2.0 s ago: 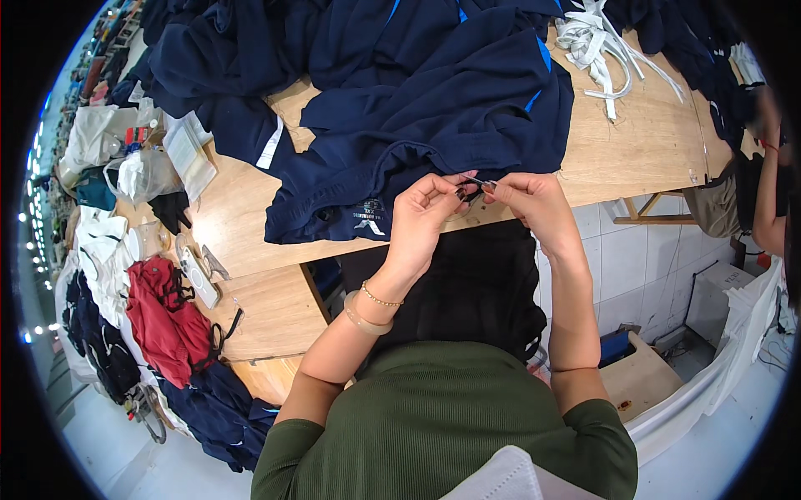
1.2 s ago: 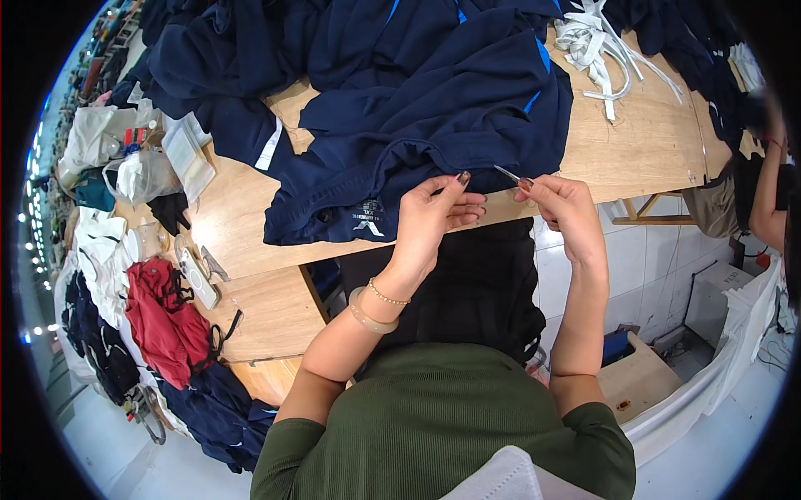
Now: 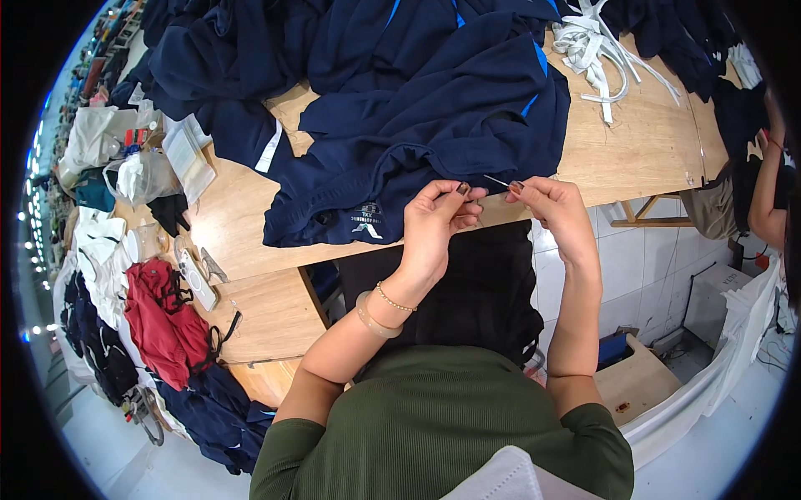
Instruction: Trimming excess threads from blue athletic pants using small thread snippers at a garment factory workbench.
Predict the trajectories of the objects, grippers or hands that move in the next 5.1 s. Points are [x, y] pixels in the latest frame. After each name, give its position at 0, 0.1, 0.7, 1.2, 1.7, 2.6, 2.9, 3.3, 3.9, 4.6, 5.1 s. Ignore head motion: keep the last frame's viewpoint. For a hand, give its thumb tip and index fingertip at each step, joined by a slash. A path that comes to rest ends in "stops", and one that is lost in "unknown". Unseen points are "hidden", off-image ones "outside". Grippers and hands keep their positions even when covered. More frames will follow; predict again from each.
red-handled thread snippers: [511, 186] [507, 187] [490, 185] [492, 185] [489, 184] [565, 143] [526, 146] [511, 153] [511, 167] [526, 190] [509, 184]
left hand: [460, 189]/[467, 188] [463, 191]/[469, 189] [465, 195]/[465, 196] [464, 195]/[465, 195] [463, 195]/[463, 196] [488, 185]/[495, 176] [482, 169]/[489, 163] [475, 166]/[483, 163] [471, 177]/[477, 177] [476, 198]/[480, 194] [478, 198]/[481, 196]
right hand: [516, 188]/[508, 200] [513, 186]/[506, 199] [496, 189]/[491, 197] [499, 188]/[493, 196] [492, 185]/[491, 194] [568, 155]/[550, 151] [511, 159]/[505, 147] [501, 163]/[497, 150] [503, 172]/[502, 164] [535, 185]/[527, 195] [514, 180]/[510, 191]

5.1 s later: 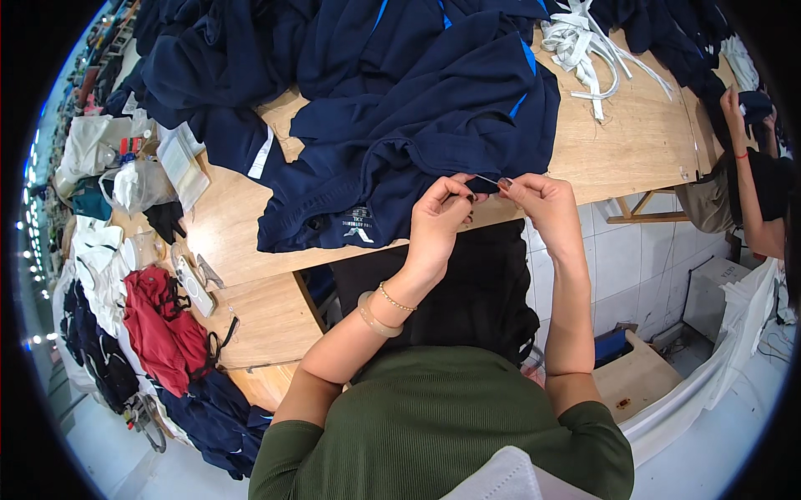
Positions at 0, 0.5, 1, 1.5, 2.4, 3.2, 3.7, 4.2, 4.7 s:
navy athletic shorts with blue stripes: [419, 141] [419, 142] [403, 145] [403, 145] [403, 145] [403, 145] [397, 152] [402, 151] [387, 155]
red-handled thread snippers: [499, 184] [501, 180] [563, 152] [430, 137] [381, 155] [371, 160] [396, 171] [407, 146] [407, 141]
left hand: [468, 199]/[471, 197] [467, 198]/[472, 196] [436, 246]/[438, 242] [359, 192]/[354, 180] [349, 172]/[337, 163] [329, 172]/[313, 161] [316, 216]/[303, 201] [195, 238]/[200, 234] [300, 212]/[296, 207]
right hand: [504, 180]/[501, 191] [502, 180]/[501, 188] [566, 138]/[541, 140] [434, 129]/[418, 139] [388, 167]/[388, 148] [377, 168]/[379, 150] [403, 170]/[387, 156] [410, 150]/[397, 140] [408, 147]/[398, 135]

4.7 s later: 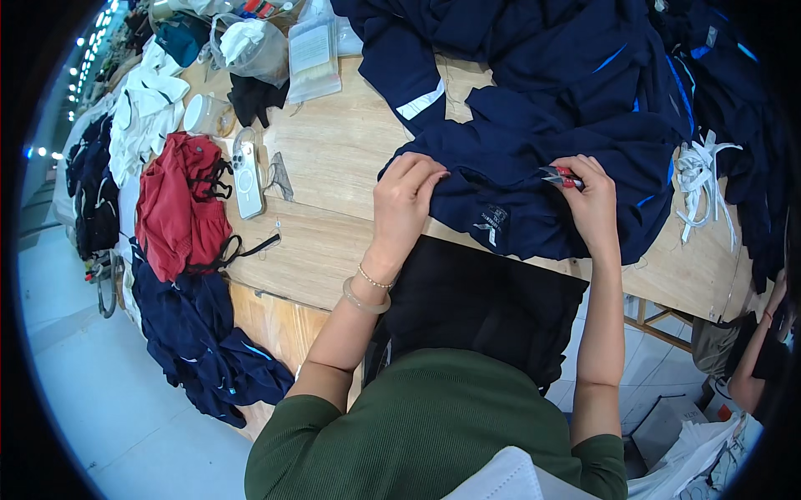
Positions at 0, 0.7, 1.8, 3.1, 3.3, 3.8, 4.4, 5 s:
red-handled thread snippers: [563, 176] [489, 158] [479, 188] [486, 179] [485, 177] [476, 189] [473, 191] [485, 182]
left hand: [439, 176]/[439, 169] [436, 161]/[438, 160] [450, 200]/[450, 198] [410, 203]/[414, 199] [388, 186]/[396, 184] [396, 186]/[402, 184] [409, 197]/[414, 196] [213, 202]/[212, 195]
right hand: [560, 181]/[559, 167] [489, 167]/[494, 150] [486, 189]/[485, 205] [488, 179]/[488, 193] [490, 177]/[488, 191] [482, 186]/[481, 208] [474, 190]/[478, 212] [492, 179]/[489, 204]

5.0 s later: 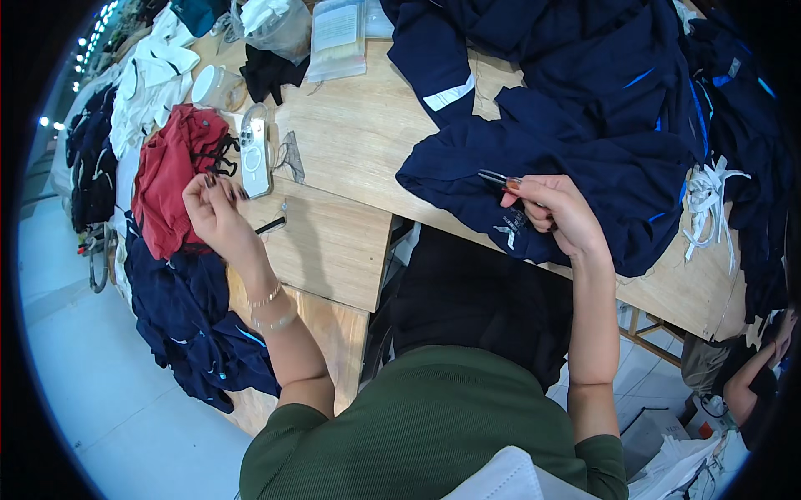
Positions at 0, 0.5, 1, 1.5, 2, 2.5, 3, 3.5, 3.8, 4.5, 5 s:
navy athletic shorts with blue stripes: [558, 177] [558, 177] [567, 183] [568, 181] [558, 176] [551, 175] [563, 176] [562, 172] [563, 174] [575, 177] [588, 189]
red-handled thread snippers: [509, 182] [679, 230] [653, 263] [661, 226] [663, 233] [669, 231] [677, 229] [655, 266] [653, 267] [589, 226] [610, 255]
left hand: [221, 178]/[220, 172] [357, 150]/[370, 151] [403, 150]/[408, 146] [381, 124]/[392, 122] [357, 123]/[378, 122] [373, 120]/[392, 117] [422, 145]/[426, 107] [376, 168]/[376, 136] [384, 164]/[381, 142] [545, 239]/[553, 237] [538, 182]/[535, 176]
right hand: [516, 181]/[511, 205] [694, 232]/[672, 220] [635, 249]/[631, 238] [652, 223]/[646, 216] [655, 222]/[653, 215] [662, 222]/[659, 211] [660, 231]/[672, 216] [650, 261]/[658, 259] [647, 262]/[655, 258] [589, 223]/[596, 208] [595, 262]/[614, 240]

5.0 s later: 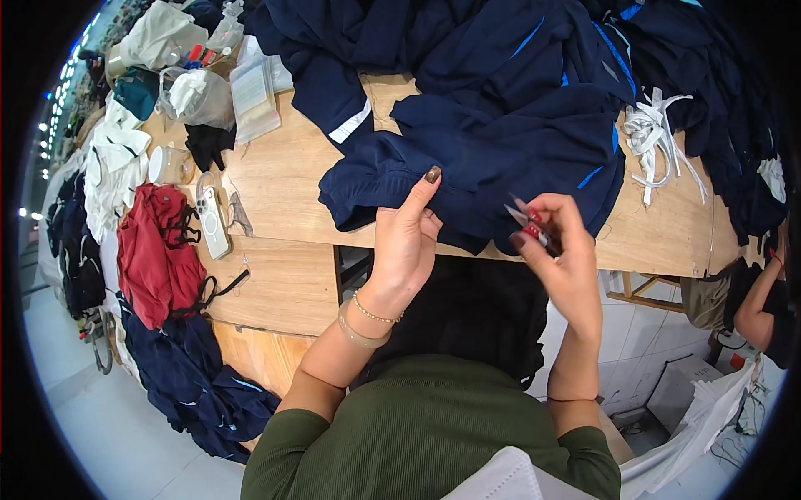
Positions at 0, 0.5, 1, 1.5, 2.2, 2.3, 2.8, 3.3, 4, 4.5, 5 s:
navy athletic shorts with blue stripes: [482, 169] [477, 167] [476, 167] [479, 166] [475, 198] [474, 197] [502, 172] [535, 1] [501, 188] [507, 193] [506, 200]
red-handled thread snippers: [532, 225] [501, 222] [491, 216] [536, 237] [578, 259] hidden hidden hidden hidden hidden [521, 264]
left hand: [435, 179]/[434, 174] [432, 183]/[440, 175] [437, 182]/[446, 175] [437, 186]/[446, 179] [412, 240]/[410, 226] [409, 238]/[415, 225] [436, 221]/[426, 192] unknown
right hand: [518, 238]/[532, 210] [491, 227]/[511, 219] [485, 219]/[501, 210] unknown

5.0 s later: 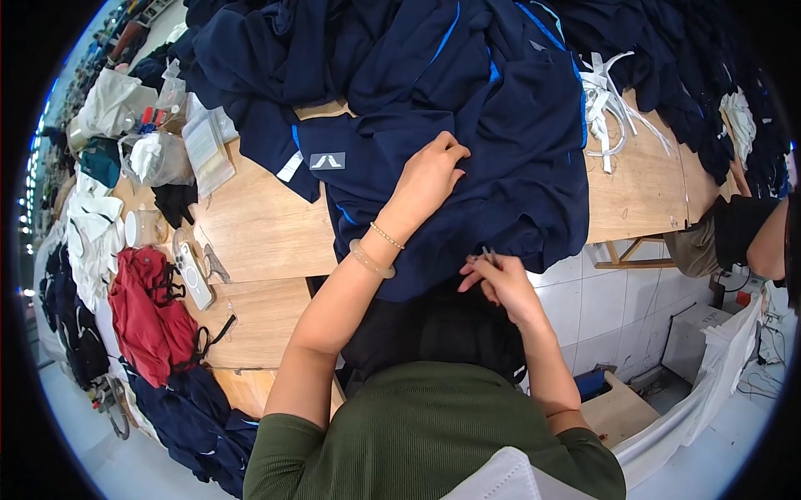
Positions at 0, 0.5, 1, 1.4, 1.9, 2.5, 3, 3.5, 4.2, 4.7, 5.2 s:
navy athletic shorts with blue stripes: [461, 200] [461, 200] [462, 193] [457, 168] [447, 166] [476, 179] [433, 183] [434, 186] [423, 194] stops
red-handled thread snippers: [488, 259] [478, 261] [484, 266] [624, 149] [566, 154] [749, 181] [594, 138] [613, 149] [560, 154] [527, 158] [535, 167]
left hand: [461, 168]/[464, 156] [438, 139]/[443, 144] [390, 134]/[383, 124] [251, 105]/[255, 107] [299, 171]/[304, 164] [131, 235]/[120, 205] [274, 174]/[249, 142] [231, 180]/[218, 161] [325, 164]/[325, 151] [452, 202]/[453, 184] [450, 186]/[453, 181]
right hand: [473, 256]/[469, 271] [450, 262]/[454, 275] [467, 260]/[475, 271] [598, 138]/[599, 140] [544, 147]/[555, 159] [712, 148]/[700, 131] [569, 129]/[567, 134] [588, 142]/[586, 139] [595, 151]/[587, 142] [527, 137]/[511, 147] [526, 171]/[526, 168]

